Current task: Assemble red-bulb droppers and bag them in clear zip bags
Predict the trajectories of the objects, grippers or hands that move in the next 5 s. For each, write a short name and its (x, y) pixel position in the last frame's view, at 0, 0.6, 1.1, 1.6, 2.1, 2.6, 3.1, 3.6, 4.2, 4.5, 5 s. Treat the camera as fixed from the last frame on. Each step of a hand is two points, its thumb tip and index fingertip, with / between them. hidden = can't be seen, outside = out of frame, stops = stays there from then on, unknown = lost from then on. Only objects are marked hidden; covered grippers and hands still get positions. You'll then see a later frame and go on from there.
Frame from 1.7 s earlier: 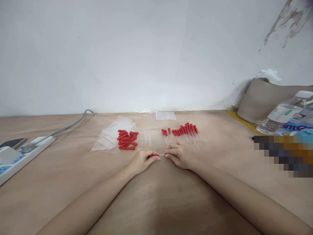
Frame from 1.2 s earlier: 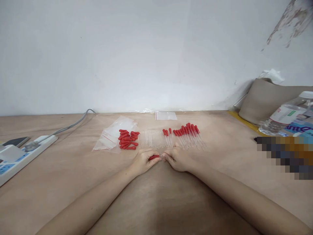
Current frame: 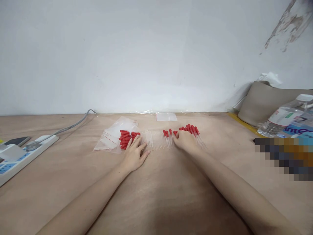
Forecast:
red rubber bulb: hidden (135, 148) (152, 147) (154, 146) (154, 145) (156, 148) (158, 153) (158, 155) (158, 154) (158, 154) (192, 127)
clear dropper tube: hidden hidden (176, 138) (166, 147) (166, 147) (165, 149) (165, 153) (164, 155) (163, 154) (163, 154) hidden
left hand: (149, 151)/(147, 144) (136, 150)/(136, 149) (150, 145)/(153, 144) (155, 147)/(156, 140) (156, 147)/(157, 141) (157, 149)/(160, 148) (160, 155)/(162, 155) (160, 157)/(162, 156) (159, 155)/(163, 153) (159, 155)/(163, 152) (151, 147)/(152, 140)
right hand: (176, 135)/(178, 138) (172, 137)/(172, 138) (179, 137)/(177, 135) (171, 150)/(167, 148) (170, 150)/(167, 148) (170, 151)/(165, 149) (171, 152)/(166, 152) (167, 154)/(167, 158) (165, 154)/(164, 155) (166, 155)/(163, 155) (191, 130)/(192, 132)

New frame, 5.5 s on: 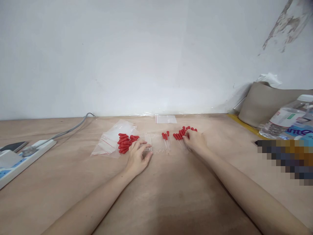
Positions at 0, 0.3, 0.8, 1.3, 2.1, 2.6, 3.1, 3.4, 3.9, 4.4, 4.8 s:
red rubber bulb: hidden hidden hidden hidden (134, 149) (147, 150) (153, 152) (154, 154) (154, 159) (155, 160) (160, 147)
clear dropper tube: hidden hidden hidden hidden (174, 131) (172, 145) (165, 151) (164, 154) (164, 158) (163, 159) (168, 153)
left hand: (150, 152)/(151, 147) (150, 152)/(151, 148) (150, 153)/(151, 149) (150, 152)/(150, 148) (138, 150)/(137, 150) (154, 151)/(154, 151) (155, 154)/(158, 153) (156, 155)/(159, 155) (158, 160)/(160, 160) (158, 161)/(161, 161) (156, 154)/(158, 144)
right hand: (185, 135)/(186, 137) (173, 137)/(175, 141) (172, 140)/(174, 144) (177, 136)/(181, 139) (177, 135)/(178, 138) (176, 149)/(170, 146) (171, 154)/(168, 153) (169, 156)/(167, 156) (169, 157)/(167, 159) (166, 158)/(167, 164) (171, 153)/(174, 159)

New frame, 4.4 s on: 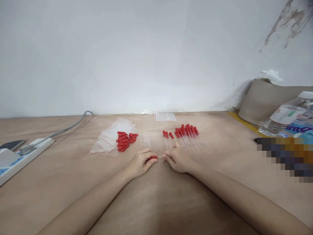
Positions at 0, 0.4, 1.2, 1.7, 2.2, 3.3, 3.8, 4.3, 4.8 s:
red rubber bulb: (153, 158) (159, 145) (176, 134) hidden hidden hidden hidden hidden hidden
clear dropper tube: (162, 157) (166, 151) hidden hidden hidden hidden hidden hidden hidden
red rubber bulb: hidden hidden hidden hidden hidden (149, 149) (151, 152) (152, 157) (152, 157)
clear dropper tube: hidden hidden hidden hidden hidden (166, 147) (161, 151) (161, 155) (161, 155)
left hand: (156, 159)/(159, 158) (154, 152)/(156, 142) (153, 152)/(156, 152) (133, 138)/(133, 136) (131, 137)/(134, 135) (149, 151)/(152, 148) (152, 154)/(154, 152) (154, 157)/(157, 158) (155, 158)/(156, 158)
right hand: (164, 155)/(165, 162) (170, 150)/(172, 156) (172, 136)/(176, 142) (169, 137)/(172, 141) (171, 136)/(173, 141) (172, 148)/(169, 147) (167, 153)/(164, 152) (166, 154)/(162, 154) (165, 154)/(164, 157)

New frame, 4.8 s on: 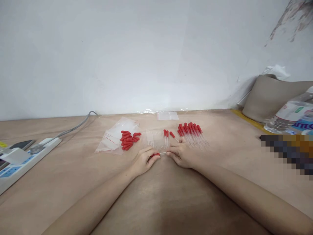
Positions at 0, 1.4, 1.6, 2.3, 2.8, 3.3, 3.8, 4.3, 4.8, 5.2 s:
clear dropper tube: (165, 153) (188, 136) hidden hidden hidden hidden hidden hidden hidden hidden
red rubber bulb: hidden hidden hidden hidden hidden hidden hidden (154, 146) (157, 149) (157, 154)
clear dropper tube: hidden hidden hidden hidden (172, 130) (178, 138) (178, 138) (174, 143) (165, 150) (165, 152)
left hand: (159, 156)/(160, 156) (147, 145)/(147, 141) (145, 144)/(144, 139) (140, 140)/(137, 135) (139, 137)/(142, 129) (139, 138)/(141, 138) (136, 138)/(141, 134) (155, 147)/(154, 145) (159, 150)/(160, 150) (160, 154)/(162, 156)
right hand: (169, 152)/(168, 155) (184, 131)/(191, 137) (174, 135)/(177, 138) (170, 138)/(172, 140) (174, 133)/(177, 135) (180, 141)/(177, 138) (180, 141)/(178, 138) (177, 144)/(174, 144) (171, 152)/(168, 152) (172, 150)/(166, 153)

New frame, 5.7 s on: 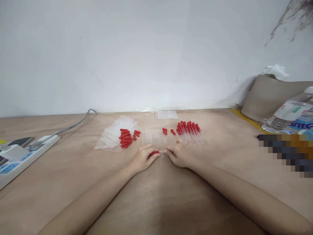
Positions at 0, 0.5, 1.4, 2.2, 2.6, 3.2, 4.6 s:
clear dropper tube: hidden hidden hidden hidden hidden (174, 135) (163, 147)
left hand: (159, 154)/(160, 154) (158, 152)/(159, 148) (145, 145)/(145, 141) (145, 145)/(146, 142) (137, 138)/(135, 133) (138, 130)/(140, 133) (155, 149)/(153, 147)
right hand: (166, 151)/(165, 156) (164, 150)/(165, 157) (162, 135)/(170, 138) (172, 131)/(174, 137) (170, 134)/(173, 136) (176, 138)/(175, 137) (170, 150)/(165, 147)

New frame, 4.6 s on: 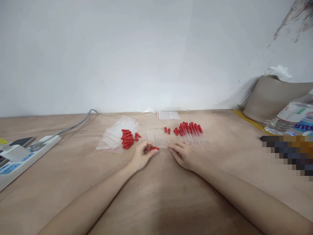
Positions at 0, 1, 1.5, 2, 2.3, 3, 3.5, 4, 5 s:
red rubber bulb: (154, 149) (157, 154) (158, 157) (160, 151) (181, 131) hidden hidden hidden hidden
clear dropper tube: (165, 148) (166, 154) (166, 157) (168, 155) (186, 138) hidden hidden hidden hidden
left hand: (157, 150)/(155, 148) (159, 155)/(162, 156) (160, 159)/(163, 157) (157, 153)/(158, 143) (155, 153)/(158, 150) (155, 153)/(157, 153) (152, 147)/(151, 147) (135, 134)/(139, 137) (157, 153)/(160, 153)
right hand: (172, 151)/(167, 148) (174, 153)/(168, 154) (169, 156)/(170, 162) (170, 154)/(171, 160) (182, 134)/(186, 140) (170, 133)/(172, 134) (170, 132)/(172, 138) (170, 134)/(172, 138) (176, 150)/(171, 148)

